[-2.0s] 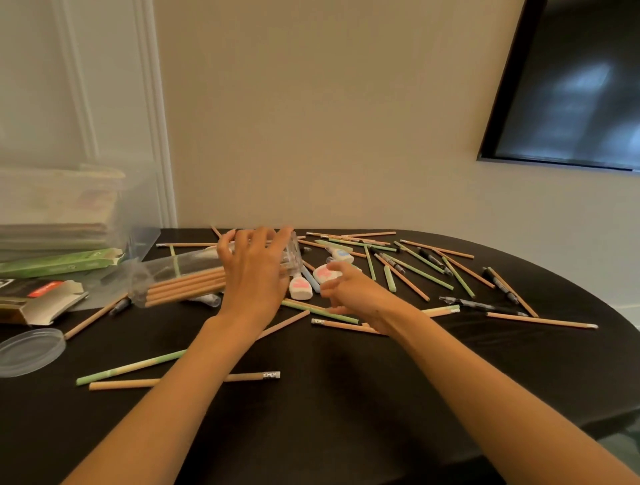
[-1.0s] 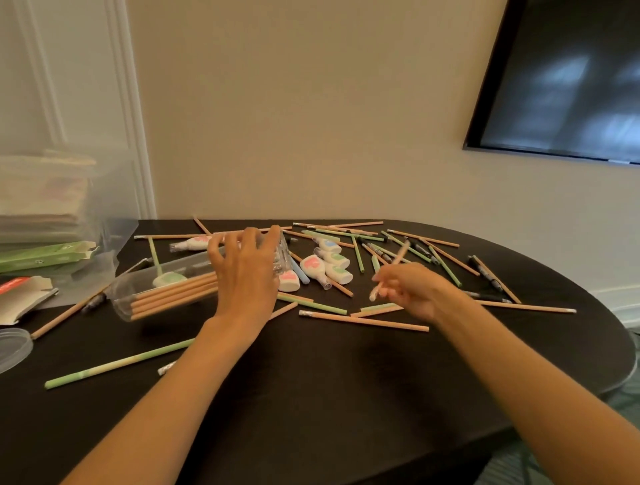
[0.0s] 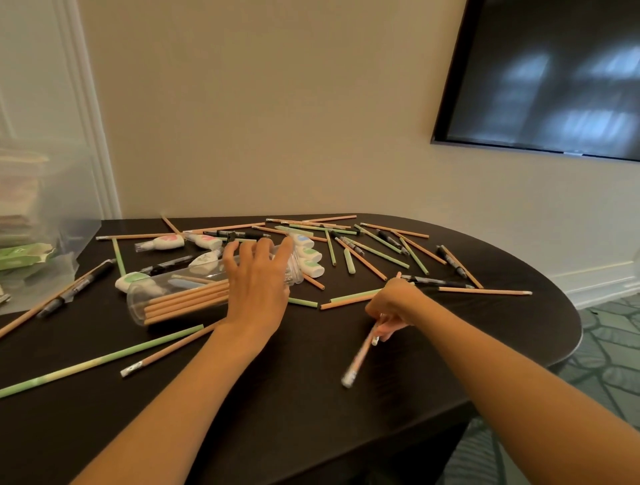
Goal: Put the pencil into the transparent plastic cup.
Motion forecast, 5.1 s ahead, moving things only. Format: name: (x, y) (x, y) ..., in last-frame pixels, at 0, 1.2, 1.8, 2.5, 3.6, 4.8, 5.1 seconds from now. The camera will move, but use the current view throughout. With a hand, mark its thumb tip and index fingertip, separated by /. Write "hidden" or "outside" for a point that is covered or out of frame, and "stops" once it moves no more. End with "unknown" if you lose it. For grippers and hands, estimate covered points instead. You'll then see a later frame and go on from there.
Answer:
transparent plastic cup: (214, 286) (186, 273) (193, 276) (151, 269) (197, 280) (297, 261) (331, 254)
wooden pencil: (387, 308) (301, 249) (287, 241) hidden hidden hidden hidden
wooden pencil: (370, 340) (291, 246) (279, 239) hidden hidden hidden hidden
wooden pencil: (195, 337) (195, 337) (195, 337) (186, 336) (379, 294) (513, 297) (511, 293)
wooden pencil: (360, 300) (360, 300) (360, 300) (360, 300) (360, 300) (519, 294) (517, 288)
left hand: (286, 272)/(288, 223) (260, 258)/(239, 214) (267, 276)/(258, 230) (226, 252)/(210, 205) (271, 276)/(265, 228) (351, 279)/(353, 238) (381, 272)/(385, 232)
right hand: (366, 312)/(366, 316) (321, 289)/(321, 285) (321, 249)/(304, 222) (242, 322)/(223, 313) (360, 297)/(359, 299) (496, 288)/(499, 294) (486, 288)/(495, 291)

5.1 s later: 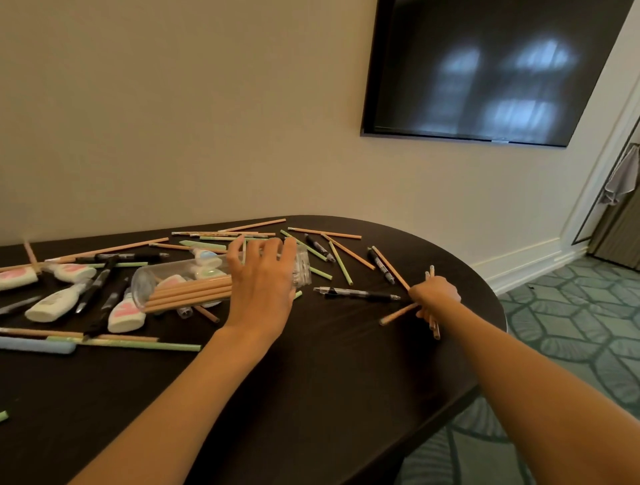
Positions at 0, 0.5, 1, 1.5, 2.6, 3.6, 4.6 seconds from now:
transparent plastic cup: (220, 280) (275, 262) (266, 262) (238, 269) outside outside outside
wooden pencil: (433, 302) (428, 268) (408, 263) (387, 244) (163, 281) (145, 210) hidden
wooden pencil: (430, 305) (430, 269) (406, 263) (387, 245) (129, 287) (118, 213) hidden
wooden pencil: (414, 305) (431, 268) (410, 261) (388, 241) (165, 283) (148, 211) hidden
wooden pencil: (392, 269) (392, 269) (395, 274) (385, 263) (176, 285) (159, 214) hidden
left hand: (287, 294)/(288, 246) (337, 253)/(336, 209) (321, 274)/(321, 230) (299, 292)/(301, 238) (86, 296)/(48, 235) (115, 293)/(85, 233) (72, 286)/(27, 229)
right hand: (413, 294)/(423, 295) (414, 260)/(414, 272) (386, 267)/(396, 265) (371, 237)/(367, 247) (142, 287)/(130, 289) (120, 213)/(137, 208) (83, 229)/(81, 242)

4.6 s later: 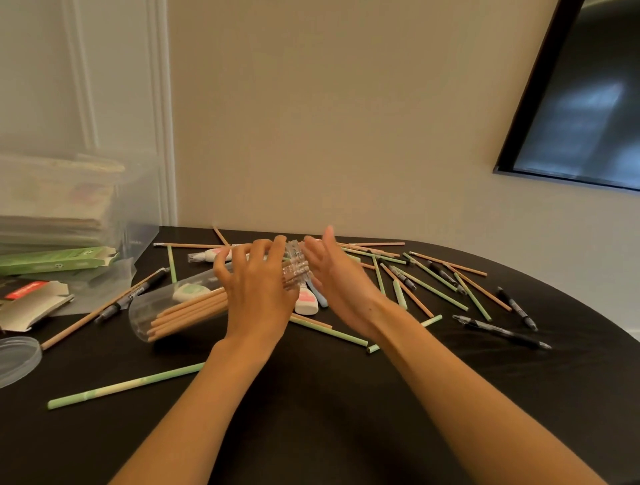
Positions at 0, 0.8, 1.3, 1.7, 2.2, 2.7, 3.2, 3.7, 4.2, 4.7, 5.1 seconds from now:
transparent plastic cup: (217, 293) (194, 294) (203, 296) (208, 295) (210, 297) (236, 289) (280, 279) (278, 278) (279, 277) (247, 275) (237, 284)
wooden pencil: (296, 317) (284, 309) (366, 273) (324, 275) (334, 288) (343, 296) (414, 284) (407, 288) (420, 255) (384, 254) (367, 269)
wooden pencil: (337, 297) (337, 297) (337, 297) (337, 297) (332, 289) (349, 300) (417, 281) (408, 285) (410, 267) (377, 258) (363, 269)
wooden pencil: (407, 290) (407, 290) (407, 290) (407, 290) (407, 290) (407, 290) (407, 290) (412, 293) (419, 263) (377, 269) (370, 272)
left hand: (297, 270)/(281, 223) (268, 276)/(257, 230) (274, 281)/(265, 235) (278, 282)/(271, 235) (280, 287)/(279, 242) (298, 301)/(298, 251) (328, 300)/(337, 256) (329, 296)/(337, 252) (330, 293)/(336, 247) (311, 293)/(315, 240) (302, 305)/(303, 251)
right hand: (324, 230)/(301, 238) (315, 321)/(319, 320) (365, 301)/(363, 302) (334, 298)/(328, 300) (347, 299)/(345, 288) (338, 296)/(335, 281) (418, 286)/(421, 286) (403, 292)/(412, 294) (403, 259)/(400, 266) (363, 256)/(358, 255) (353, 251)/(340, 265)

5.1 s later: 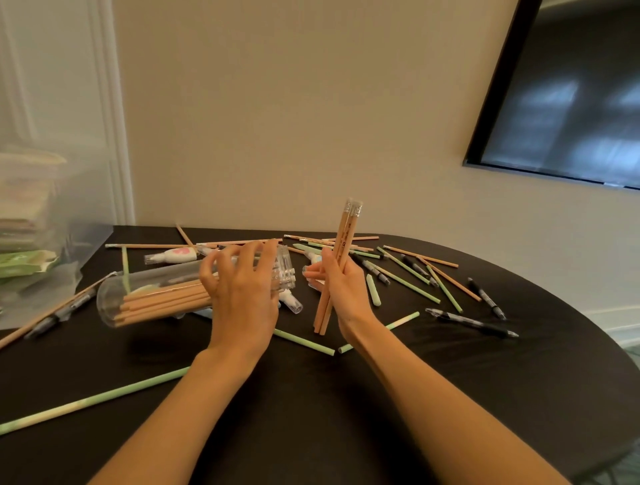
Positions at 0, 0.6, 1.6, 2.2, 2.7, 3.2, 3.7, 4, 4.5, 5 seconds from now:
transparent plastic cup: (195, 287) (201, 297) (202, 303) (268, 273) (341, 251) (339, 244) (313, 240) (302, 233) (237, 249) (150, 270)
wooden pencil: (337, 266) (356, 246) hidden hidden hidden hidden hidden hidden hidden hidden
wooden pencil: (333, 266) (356, 250) hidden hidden hidden hidden hidden hidden hidden hidden
wooden pencil: (340, 269) (361, 253) hidden hidden hidden hidden hidden hidden hidden hidden
wooden pencil: (452, 281) (452, 281) (452, 281) (452, 281) (452, 281) (444, 278) (422, 258) (406, 215) (350, 184) (258, 201)
wooden pencil: (421, 256) (421, 256) (421, 256) (421, 256) (421, 256) (421, 256) (410, 252) (406, 213) (349, 181) hidden
left hand: (269, 306)/(268, 248) (280, 302)/(278, 248) (283, 305)/(274, 252) (344, 257)/(339, 213) (396, 239)/(391, 213) (388, 235)/(382, 210) (361, 231)/(357, 207) (354, 221)/(347, 197) (319, 230)/(303, 200) (262, 229)/(240, 188)
right hand: (322, 248)/(310, 262) (346, 234)/(332, 244) (324, 264)/(289, 276) (388, 250)/(368, 255) (451, 275)/(453, 273) (431, 272)/(439, 269) (411, 258)/(407, 249) (396, 210)/(397, 210) (358, 169)/(353, 173) (288, 162)/(286, 167)

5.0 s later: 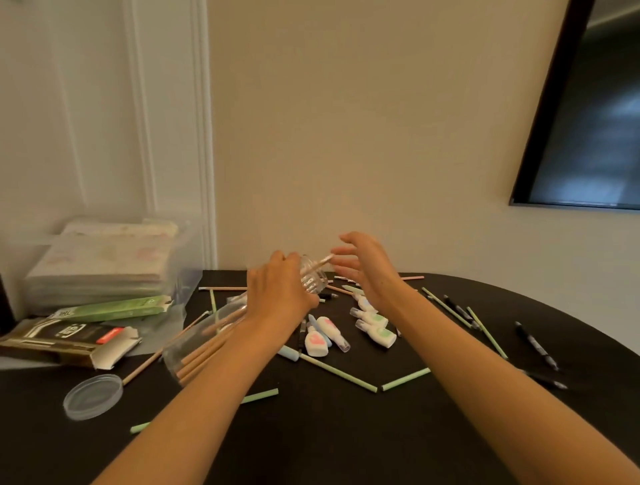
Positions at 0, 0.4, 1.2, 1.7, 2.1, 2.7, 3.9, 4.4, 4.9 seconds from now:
transparent plastic cup: (242, 320) (246, 289) (244, 265) (243, 267) (264, 285) (272, 297) (307, 268) (300, 273) (290, 275)
wooden pencil: (295, 285) (295, 285) (295, 285) (325, 260) (351, 238) (353, 258) hidden hidden hidden
wooden pencil: hidden (348, 288) (325, 273) (327, 259) (353, 237) (356, 256) hidden hidden hidden
pair of wooden pencils: (375, 281) (375, 281) (375, 281) (375, 281) (375, 281) hidden (371, 283) (372, 286) (369, 234)
left hand: (318, 289)/(302, 257) (312, 270)/(295, 240) (293, 249)/(276, 234) (294, 251)/(278, 237) (324, 271)/(310, 254) (337, 285)/(325, 268) (352, 259)/(339, 242) (347, 263)/(333, 247) (343, 261)/(328, 242)
right hand: (338, 237)/(336, 237) (356, 246)/(341, 254) (311, 273)/(310, 270) (310, 257)/(309, 253) (348, 233)/(343, 226) (343, 254)/(341, 249) (371, 280)/(371, 281) (363, 286)/(363, 284) (367, 221)/(362, 222)

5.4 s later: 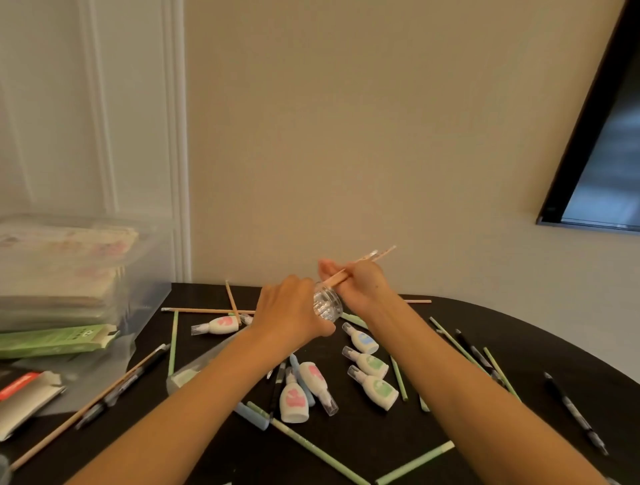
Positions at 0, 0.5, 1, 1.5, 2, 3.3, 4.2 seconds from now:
transparent plastic cup: (252, 341) (251, 343) (270, 314) (285, 294) (247, 296) (223, 321) (267, 342)
pair of wooden pencils: (350, 272) (327, 281) hidden hidden hidden hidden hidden
wooden pencil: (402, 301) (402, 301) (402, 301) (398, 302) (348, 289) (307, 293) (362, 268)
wooden pencil: (233, 301) (233, 301) (233, 301) (233, 301) (233, 301) (310, 262) (357, 269)
left hand: (335, 318)/(316, 292) (330, 314)/(306, 290) (332, 298)/(312, 275) (339, 284)/(324, 260) (304, 279)/(287, 258) (274, 306)/(257, 285) (335, 321)/(315, 293)
right hand: (339, 266)/(333, 261) (329, 265)/(326, 265) (374, 283)/(365, 286) (390, 302)/(387, 296) (335, 284)/(330, 279) (303, 269)/(297, 264) (333, 271)/(330, 277)

